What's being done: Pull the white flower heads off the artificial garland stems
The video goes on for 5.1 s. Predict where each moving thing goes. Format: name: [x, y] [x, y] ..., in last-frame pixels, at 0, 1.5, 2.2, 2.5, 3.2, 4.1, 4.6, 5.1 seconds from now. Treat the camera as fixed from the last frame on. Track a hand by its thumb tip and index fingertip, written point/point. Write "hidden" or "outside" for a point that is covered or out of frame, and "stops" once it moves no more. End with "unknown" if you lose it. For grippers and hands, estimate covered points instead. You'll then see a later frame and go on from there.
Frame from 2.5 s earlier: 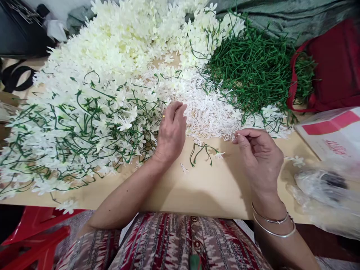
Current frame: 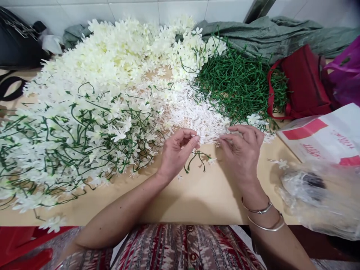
green stem with white blossom: [201, 155] [201, 155] [201, 155] [201, 155] [205, 159] [197, 154] [194, 133] [199, 133]
small white flower head: [198, 140] hidden [207, 130] [210, 130] [229, 122] [226, 123] [226, 124] [216, 133]
left hand: [203, 138]/[197, 137] [198, 129]/[198, 130] [210, 132]/[205, 133] [215, 134]/[208, 135] [199, 155]/[206, 158] [185, 154]/[189, 149] [194, 123]/[187, 122] [196, 128]/[190, 131]
right hand: [221, 137]/[218, 140] [222, 125]/[221, 124] [206, 133]/[209, 137] [208, 132]/[213, 134] [224, 123]/[229, 118] [223, 123]/[229, 122] [221, 127]/[229, 124] [213, 133]/[217, 132]

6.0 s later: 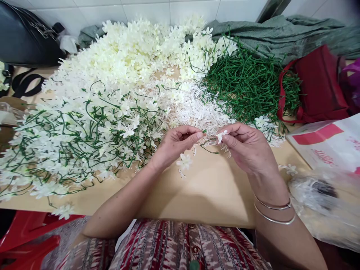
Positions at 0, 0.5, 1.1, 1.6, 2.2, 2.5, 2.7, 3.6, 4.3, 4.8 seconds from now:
green stem with white blossom: [190, 146] [188, 159] [191, 159] [187, 157] [190, 158] [190, 160] [190, 161] [191, 156] [195, 157] [138, 116]
small white flower head: [221, 137] [216, 137] [210, 140] [205, 139] [206, 138] [206, 138] [208, 141] [207, 133] [202, 135] [158, 94]
left hand: [208, 136]/[204, 138] [208, 140]/[207, 141] [209, 139]/[204, 142] [207, 141]/[200, 143] [208, 142]/[203, 141] [208, 142]/[202, 144] [207, 144]/[204, 145] [205, 136]/[201, 138] [205, 138]/[201, 140] [165, 115]/[166, 109]
right hand: [219, 138]/[222, 135] [213, 139]/[216, 138] [207, 141]/[211, 141] [202, 141]/[206, 142] [204, 139]/[209, 138] [204, 139]/[210, 141] [204, 142]/[210, 144] [220, 130]/[221, 129] [206, 137]/[202, 137] [230, 129]/[229, 124]

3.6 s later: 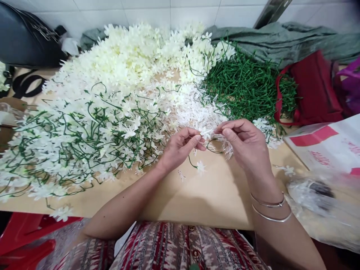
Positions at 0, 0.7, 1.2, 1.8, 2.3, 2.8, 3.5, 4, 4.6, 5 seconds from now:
green stem with white blossom: [190, 157] [195, 158] [139, 117] hidden hidden hidden hidden hidden hidden hidden
thin curved green stem: [215, 151] [215, 151] [215, 151] [211, 147] [191, 152] [189, 163] stops
small white flower head: [206, 135] [202, 136] [159, 97] hidden hidden hidden hidden hidden hidden hidden
left hand: [205, 138]/[200, 140] [204, 139]/[200, 141] [166, 117]/[167, 111] [192, 149]/[204, 137] [191, 141]/[191, 140] [183, 141]/[187, 136] [192, 136]/[188, 133] [196, 139]/[195, 136] [193, 136]/[191, 135] [195, 140]/[192, 138]
right hand: [219, 131]/[220, 131] [205, 139]/[201, 139] [229, 131]/[228, 125] [216, 146]/[216, 153] [210, 156]/[208, 153] [213, 145]/[210, 148] [217, 145]/[211, 144] [210, 150]/[208, 156] [209, 150]/[210, 155] [208, 154]/[209, 162]

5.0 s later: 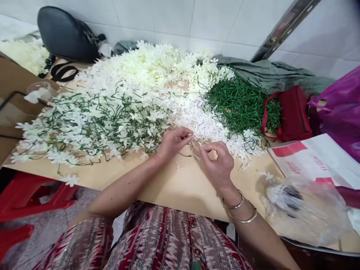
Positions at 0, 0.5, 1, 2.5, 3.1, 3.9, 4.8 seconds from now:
thin curved green stem: [184, 154] [184, 154] [184, 154] [184, 154] [184, 154] [184, 154] [192, 155]
small white flower head: [193, 136] [201, 142] [201, 144] [201, 142] [202, 144] [221, 144] [206, 148]
left hand: [194, 136]/[192, 135] [198, 144]/[200, 141] [198, 146]/[201, 144] [200, 143]/[201, 140] [200, 146]/[201, 143] [191, 138]/[194, 138] [199, 148]/[199, 145]
right hand: [203, 147]/[202, 152] [205, 146]/[208, 149] [204, 145]/[203, 149] [203, 144]/[207, 142] [203, 144]/[203, 143] [219, 143]/[223, 146] [204, 148]/[205, 148]

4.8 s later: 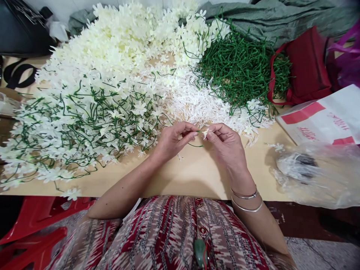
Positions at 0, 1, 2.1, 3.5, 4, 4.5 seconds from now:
thin curved green stem: [192, 143] [191, 147] [192, 142] [177, 131] [185, 141] [187, 143]
small white flower head: [206, 133] [197, 136] [199, 134] hidden hidden [198, 151]
small white flower head: hidden hidden hidden [172, 115] [194, 126] [202, 129]
left hand: [198, 135]/[198, 131] [195, 137]/[193, 137] [198, 134]/[199, 135] [165, 120]/[168, 118] [189, 130]/[191, 130] [199, 136]/[203, 126]
right hand: [204, 133]/[205, 133] [198, 136]/[199, 137] [200, 134]/[202, 133] [173, 157]/[170, 140] [198, 134]/[192, 128] [206, 131]/[207, 129]

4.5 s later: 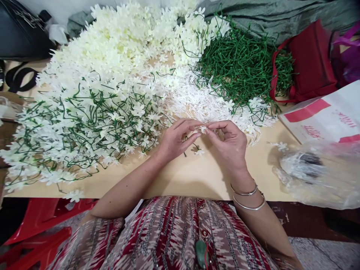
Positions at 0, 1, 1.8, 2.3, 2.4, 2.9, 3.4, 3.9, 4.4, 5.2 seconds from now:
thin curved green stem: [188, 148] [188, 148] [188, 148] [188, 148] [188, 148] [188, 148] [192, 146] [207, 152] [184, 143] [187, 138]
small white flower head: [199, 151] [199, 151] [199, 151] [199, 151] [199, 151] [199, 151] [203, 150] [219, 152] [196, 158] [200, 145]
small white flower head: [202, 129] [194, 124] [197, 125] [201, 127] [201, 129] [205, 129] [220, 124] [217, 124] [213, 125] [207, 127]
left hand: [200, 136]/[204, 126] [191, 124]/[196, 121] [198, 126]/[194, 126] [201, 130]/[199, 128] [201, 130]/[199, 129] [201, 131]/[202, 128] [192, 155]/[190, 158] [204, 154]/[205, 156] [190, 126]/[188, 127] [197, 128]/[197, 129]
right hand: [206, 130]/[208, 129] [207, 129]/[204, 133] [207, 131]/[215, 128] [201, 133]/[202, 136] [201, 133]/[205, 129] [206, 130]/[205, 129] [219, 124]/[224, 125] [216, 126]/[219, 124] [207, 157]/[201, 160] [202, 128]/[204, 128]

